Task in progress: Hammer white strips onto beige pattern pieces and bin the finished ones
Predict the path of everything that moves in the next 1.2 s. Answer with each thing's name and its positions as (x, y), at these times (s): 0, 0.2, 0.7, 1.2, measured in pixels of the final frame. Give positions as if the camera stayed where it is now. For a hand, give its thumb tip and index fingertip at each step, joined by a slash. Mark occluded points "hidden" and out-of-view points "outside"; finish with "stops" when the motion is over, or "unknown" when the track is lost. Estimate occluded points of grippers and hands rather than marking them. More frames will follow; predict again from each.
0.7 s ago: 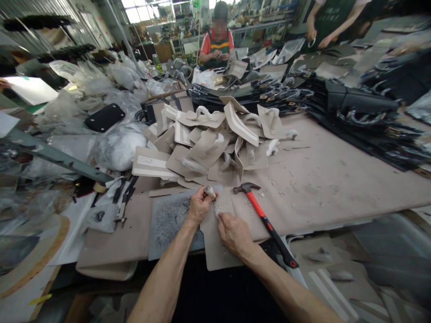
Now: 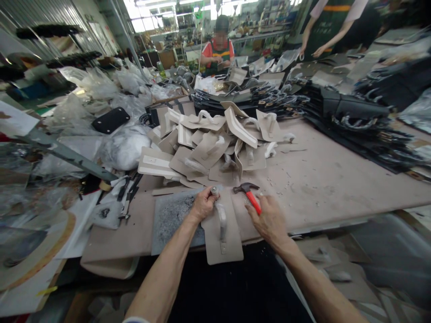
claw hammer with red and black handle: (258, 209) (259, 213) (248, 199) (240, 206)
right hand: (248, 207)/(252, 201) (263, 216)/(263, 215) (248, 206)/(242, 188) (244, 209)/(235, 193)

